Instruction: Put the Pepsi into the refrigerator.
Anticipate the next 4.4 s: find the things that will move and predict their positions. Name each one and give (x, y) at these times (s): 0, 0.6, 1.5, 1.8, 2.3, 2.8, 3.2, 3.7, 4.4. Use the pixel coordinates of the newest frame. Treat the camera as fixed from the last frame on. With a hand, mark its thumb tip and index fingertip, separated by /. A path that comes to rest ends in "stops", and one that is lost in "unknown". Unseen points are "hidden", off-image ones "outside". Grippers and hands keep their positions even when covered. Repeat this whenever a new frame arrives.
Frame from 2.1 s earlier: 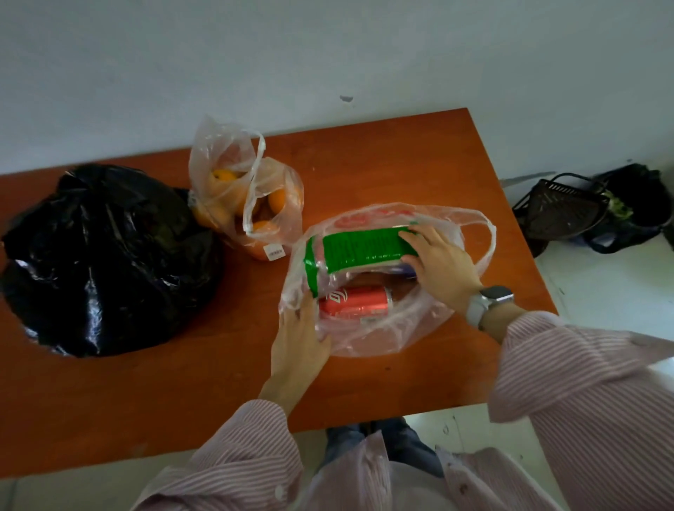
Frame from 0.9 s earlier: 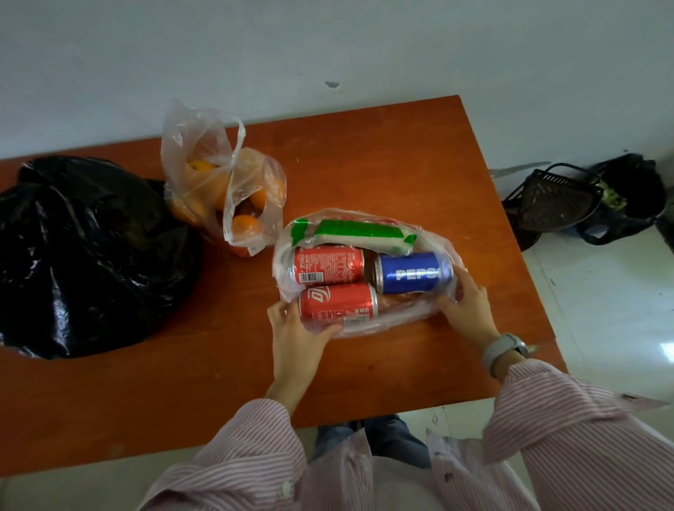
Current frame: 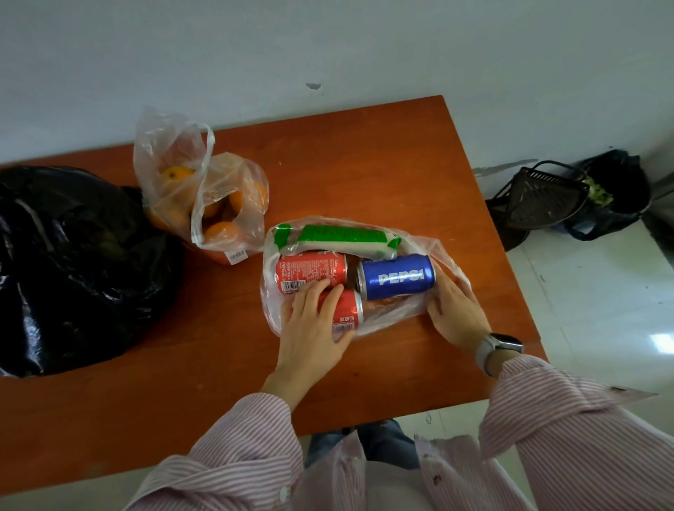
blue Pepsi can: (396, 277) (394, 279) (410, 267) (423, 284) outside hidden hidden hidden hidden
red Coca-Cola can: (335, 310) (336, 312) (331, 295) (345, 287) (473, 399) outside hidden hidden hidden
clear plastic bag with red print: (363, 279) (352, 290) stops
left hand: (350, 335)/(334, 288) (350, 331)/(334, 284) (338, 283)/(330, 280) (359, 305)/(335, 254) (503, 427)/(498, 336) outside unknown
right hand: (427, 294)/(425, 263) (406, 295)/(409, 243) (389, 284)/(410, 231) (398, 301)/(422, 243) (505, 475)/(589, 462) outside unknown

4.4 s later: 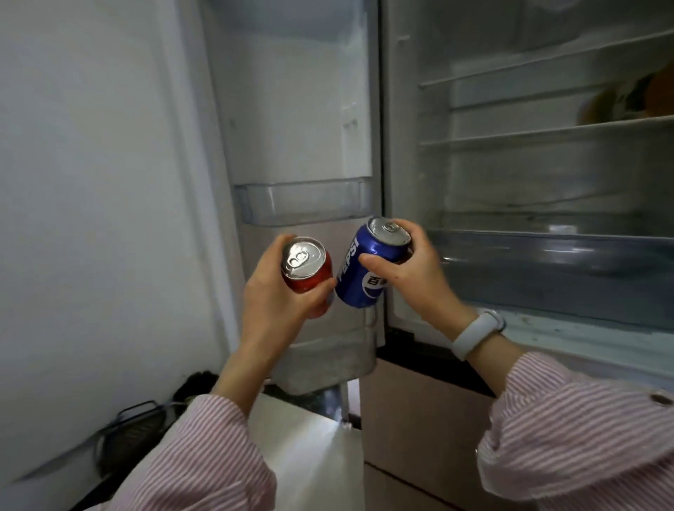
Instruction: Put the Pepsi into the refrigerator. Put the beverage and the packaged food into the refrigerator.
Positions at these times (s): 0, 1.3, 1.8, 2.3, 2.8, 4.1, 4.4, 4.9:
blue Pepsi can: (372, 262) (345, 324) stops
red Coca-Cola can: (307, 275) (300, 325) stops
left hand: (337, 285)/(306, 244) (246, 461)/(229, 437) outside outside outside outside outside outside
right hand: (360, 260)/(383, 223) (295, 443)/(279, 421) outside outside outside outside outside outside

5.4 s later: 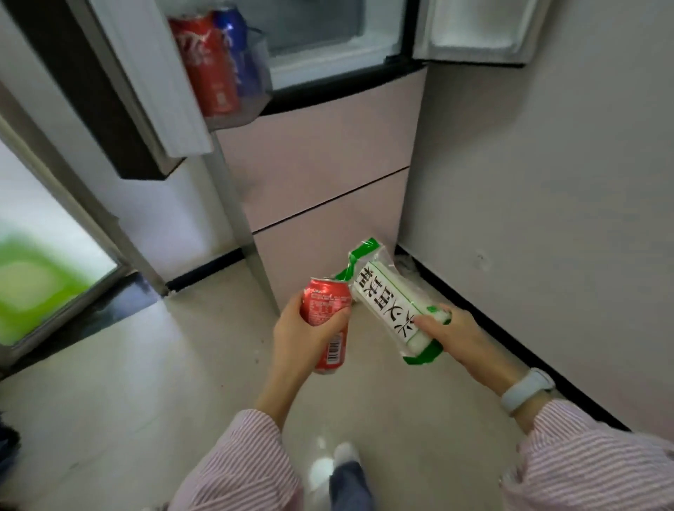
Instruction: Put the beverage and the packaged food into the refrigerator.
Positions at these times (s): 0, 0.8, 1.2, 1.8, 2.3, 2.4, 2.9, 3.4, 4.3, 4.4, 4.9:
red Coca-Cola can: (325, 323) (408, 1) outside outside outside outside outside outside outside outside outside
green and white food packet: (392, 302) outside outside outside outside outside outside outside outside outside outside
left hand: (350, 312)/(325, 292) outside outside outside outside outside outside outside outside outside outside
right hand: (409, 317)/(412, 318) (488, 6)/(491, 2) outside outside outside outside outside outside outside outside outside

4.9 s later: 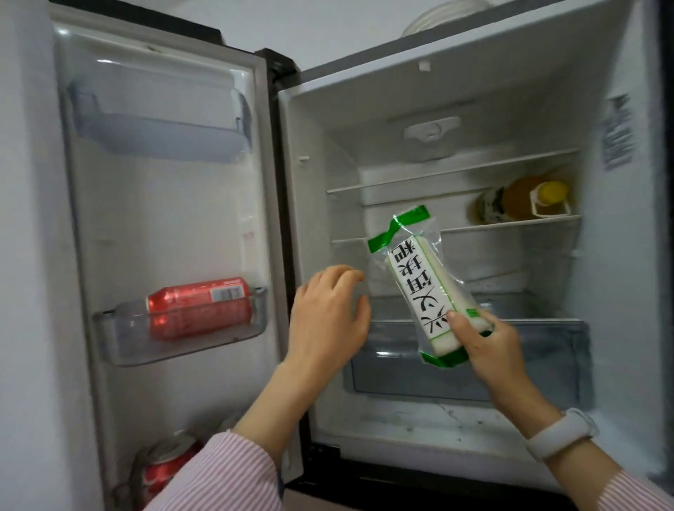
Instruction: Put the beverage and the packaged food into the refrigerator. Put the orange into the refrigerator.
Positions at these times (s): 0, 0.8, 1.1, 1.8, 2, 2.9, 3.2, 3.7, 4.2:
green and white food packet: (427, 289) (456, 210) (451, 217) (446, 220) (443, 220) hidden hidden hidden hidden
left hand: (361, 300)/(360, 282) (429, 223)/(426, 216) (426, 227)/(421, 240) (424, 229)/(421, 239) (418, 233)/(414, 231) outside unknown
right hand: (446, 311)/(446, 306) (470, 191)/(478, 201) (466, 191)/(473, 194) (441, 230)/(442, 214) (445, 237)/(444, 223) outside unknown

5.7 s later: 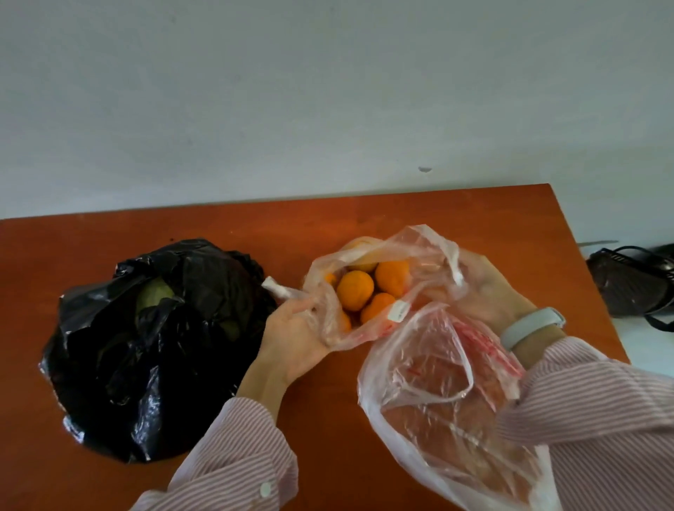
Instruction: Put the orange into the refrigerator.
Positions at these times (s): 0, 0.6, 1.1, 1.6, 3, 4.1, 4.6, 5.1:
clear plastic bag of oranges: (369, 290) (367, 290) (357, 285) (352, 296) (364, 309) (366, 369) (366, 369) hidden
orange with dark marks: (327, 278) (327, 278) (327, 278) (327, 278) (325, 321) (454, 370) hidden hidden
large orange: (393, 276) (393, 276) (393, 276) (393, 276) (396, 292) (673, 507) hidden hidden
left hand: (339, 290)/(347, 285) (282, 231)/(255, 201) (351, 289)/(317, 243) (308, 287)/(300, 272) (342, 331)/(313, 292) (473, 387)/(449, 313) unknown
right hand: (426, 267)/(411, 264) (429, 183)/(413, 181) (380, 244)/(375, 210) (418, 264)/(411, 246) (400, 301)/(400, 271) (542, 411)/(606, 356) unknown

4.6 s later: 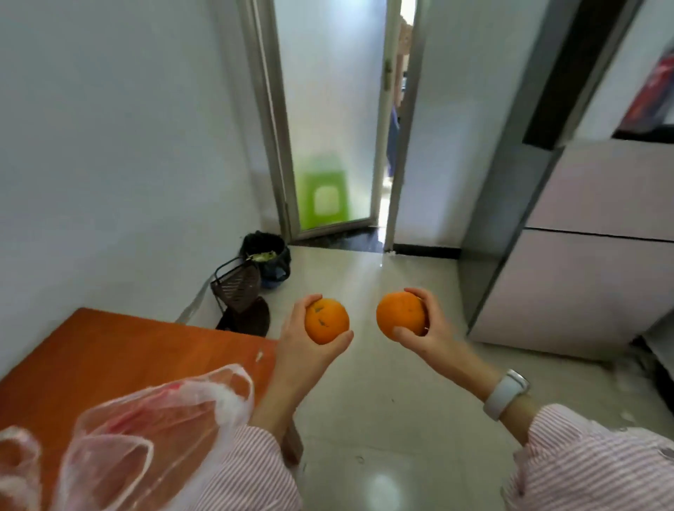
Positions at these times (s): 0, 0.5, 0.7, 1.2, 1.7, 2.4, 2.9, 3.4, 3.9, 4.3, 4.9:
orange with dark marks: (326, 320) outside outside outside outside outside outside outside outside outside outside
large orange: (401, 315) outside outside outside outside outside outside outside outside outside outside
left hand: (353, 332)/(323, 293) outside outside outside outside outside outside outside outside outside outside
right hand: (385, 329)/(401, 288) outside outside outside outside outside outside outside outside outside outside

